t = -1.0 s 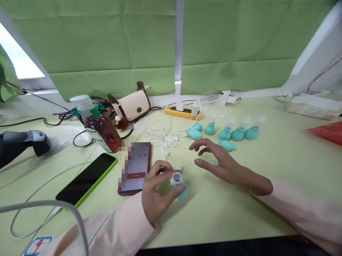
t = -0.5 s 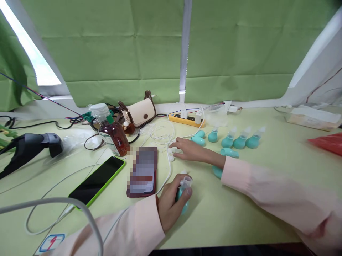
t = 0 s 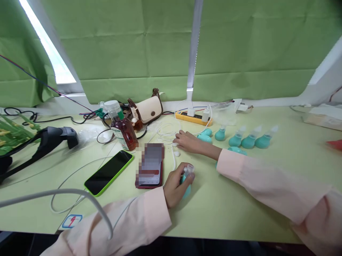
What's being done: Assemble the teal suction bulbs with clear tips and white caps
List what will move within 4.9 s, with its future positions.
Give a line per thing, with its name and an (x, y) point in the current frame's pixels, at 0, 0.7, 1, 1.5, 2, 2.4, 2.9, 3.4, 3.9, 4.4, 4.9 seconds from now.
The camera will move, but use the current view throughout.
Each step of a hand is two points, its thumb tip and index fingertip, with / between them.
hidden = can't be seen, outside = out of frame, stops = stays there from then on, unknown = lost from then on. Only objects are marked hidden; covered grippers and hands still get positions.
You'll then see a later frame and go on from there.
teal suction bulb with clear tube: (186, 186) (181, 177) (181, 181) (183, 183) (185, 185) stops
white pointed nozzle cap: hidden (190, 154) (191, 167) (194, 172) (196, 177) (195, 174) (196, 178) (195, 174) stops
left hand: (194, 174)/(195, 172) (191, 171)/(191, 168) (194, 177)/(192, 178) (197, 179)/(194, 180) (199, 183)/(196, 183) (198, 181)/(195, 183) (199, 187)/(196, 184) (197, 182)/(194, 181) stops
right hand: (179, 146)/(175, 144) (193, 148)/(193, 152) (194, 165)/(192, 167) (201, 176)/(192, 176) (203, 178)/(198, 179) (203, 177)/(195, 175) (204, 182)/(197, 181) (202, 179)/(197, 178) (204, 180)/(201, 184) (204, 179)/(201, 182) (199, 182)/(197, 183)

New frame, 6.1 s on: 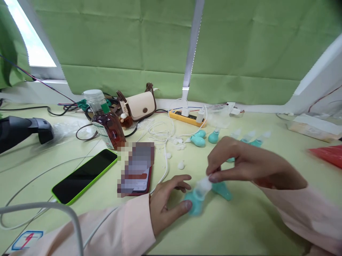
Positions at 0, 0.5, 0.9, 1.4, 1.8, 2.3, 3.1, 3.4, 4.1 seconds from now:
teal suction bulb with clear tube: (195, 201) (253, 150) (251, 155) stops
white pointed nozzle cap: (206, 184) (264, 141) (262, 143) (262, 144) stops
clear plastic tube tip: hidden (180, 147) (180, 147) (180, 147) (178, 145) (183, 167) (188, 197) (188, 196) (184, 192)
left hand: (192, 201)/(191, 180) (186, 195)/(192, 193) (185, 196)/(192, 197) (186, 198)/(193, 199) (186, 197)/(192, 199) (183, 181)/(178, 167) (189, 206)/(186, 200) (189, 205)/(186, 199) (192, 199)/(191, 191)
right hand: (214, 183)/(212, 184) (269, 134)/(273, 136) (268, 139)/(265, 138) (223, 132)/(219, 120) (184, 152)/(175, 151) (187, 168)/(180, 164) (166, 167)/(162, 166) (168, 160)/(163, 158) (168, 168)/(166, 171)

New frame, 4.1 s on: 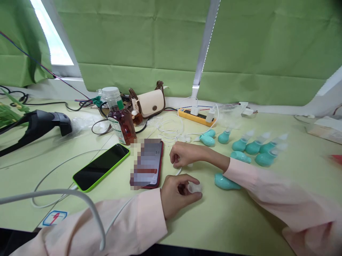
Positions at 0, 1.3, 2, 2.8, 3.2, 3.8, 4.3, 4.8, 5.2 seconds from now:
clear plastic tube tip: (194, 188) (192, 179) (191, 179) (192, 181) (192, 182) (193, 183) (194, 183) (195, 182) (191, 180)
small white valve cap: (176, 158) (198, 180) (197, 180) (197, 180) (197, 181) (199, 186) (200, 184) (198, 187) hidden
left hand: (202, 195)/(201, 188) (199, 185)/(197, 175) (194, 183)/(195, 175) (197, 185)/(197, 178) (199, 187)/(197, 179) (199, 190)/(199, 183) (202, 187)/(200, 183) (203, 188)/(198, 180) (201, 188)/(194, 178)
right hand: (177, 165)/(175, 167) (201, 183)/(197, 180) (199, 183)/(196, 180) (200, 183)/(198, 182) (201, 184)/(200, 182) (198, 188)/(199, 183) (200, 184)/(196, 185) (199, 187)/(195, 183) (209, 177)/(207, 170)

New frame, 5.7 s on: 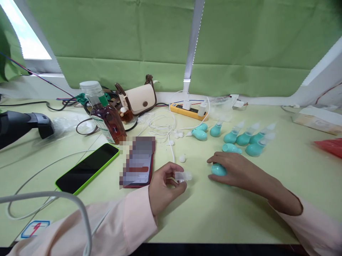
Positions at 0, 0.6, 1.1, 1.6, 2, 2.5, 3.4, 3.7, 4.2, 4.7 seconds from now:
teal suction bulb: (219, 170) (207, 176) (201, 192) (198, 197) (201, 194) (201, 199) (199, 198) (196, 194) (184, 189) (171, 188)
clear plastic tube tip: (183, 176) (185, 182) (184, 185) (183, 187) (183, 191) (183, 193) (182, 193) (181, 190) (173, 173) (178, 172)
left hand: (187, 184)/(183, 174) (189, 180)/(181, 181) (185, 171)/(180, 180) (180, 175)/(175, 195) (182, 180)/(178, 198) (181, 177)/(175, 200) (180, 179)/(177, 200) (182, 178)/(177, 199) (186, 180)/(179, 176) (185, 175)/(182, 183)
right hand: (211, 171)/(208, 164) (211, 170)/(204, 170) (197, 198)/(196, 190) (195, 198)/(190, 193) (192, 191)/(193, 188) (195, 205)/(191, 194) (186, 207)/(192, 189) (184, 211)/(189, 187) (204, 177)/(194, 162) (191, 164)/(181, 161)

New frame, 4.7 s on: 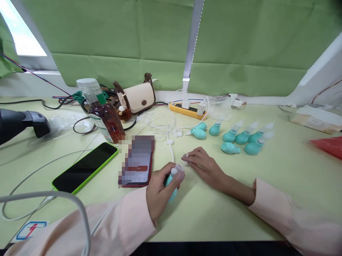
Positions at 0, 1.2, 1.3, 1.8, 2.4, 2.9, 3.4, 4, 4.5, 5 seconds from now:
teal suction bulb: (171, 187) (177, 192) (176, 193) (178, 193) (181, 190) (216, 142) (220, 139) stops
clear plastic tube tip: (178, 171) (188, 186) (188, 187) (189, 188) (191, 182) (221, 134) (224, 132) stops
small white valve cap: (174, 171) (186, 186) (186, 187) (187, 188) (190, 182) hidden hidden hidden hidden hidden
white pointed nozzle cap: (184, 157) (198, 181) (198, 183) (196, 186) (198, 176) (224, 130) (228, 126) stops
clear plastic tube tip: hidden hidden hidden hidden (172, 135) (172, 135) (172, 135) (172, 133) (177, 143) (185, 157)
left hand: (184, 174)/(182, 182) (192, 191)/(184, 200) (193, 192)/(185, 201) (193, 194)/(186, 200) (198, 191)/(196, 191) (188, 182)/(192, 179) (185, 183)/(192, 185) (185, 184)/(193, 187) (184, 182)/(192, 186) (185, 175)/(188, 171)
right hand: (190, 163)/(181, 160) (201, 187)/(193, 180) (201, 189)/(193, 182) (200, 193)/(194, 191) (202, 179)/(199, 175) (227, 127)/(229, 130) (229, 124)/(235, 117) (172, 137)/(169, 129) (184, 151)/(178, 149) (185, 158)/(180, 152)

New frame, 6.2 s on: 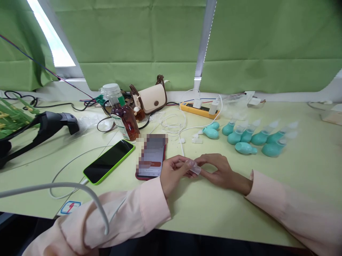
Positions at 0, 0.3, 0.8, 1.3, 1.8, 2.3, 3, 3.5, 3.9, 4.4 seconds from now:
clear plastic tube tip: (194, 168) (192, 168) (198, 182) (193, 169) (199, 168) (200, 167) (198, 168) (196, 167) (198, 174) (194, 167)
small white valve cap: hidden hidden (182, 143) (201, 158) (203, 172) (202, 171) (199, 171) hidden hidden hidden
left hand: (196, 162)/(194, 164) (198, 167)/(189, 161) (206, 189)/(199, 178) (202, 175)/(197, 164) (204, 177)/(197, 166) (202, 173)/(195, 167) (202, 174)/(195, 167) (201, 172)/(197, 161) (203, 174)/(191, 160) (200, 170)/(194, 157)
right hand: (197, 170)/(195, 164) (202, 149)/(200, 146) (176, 148)/(174, 148) (201, 158)/(200, 155) (207, 177)/(204, 168) (207, 178)/(203, 169) (208, 181)/(199, 173) (206, 182)/(197, 169) (202, 150)/(198, 137) (201, 141)/(198, 132)

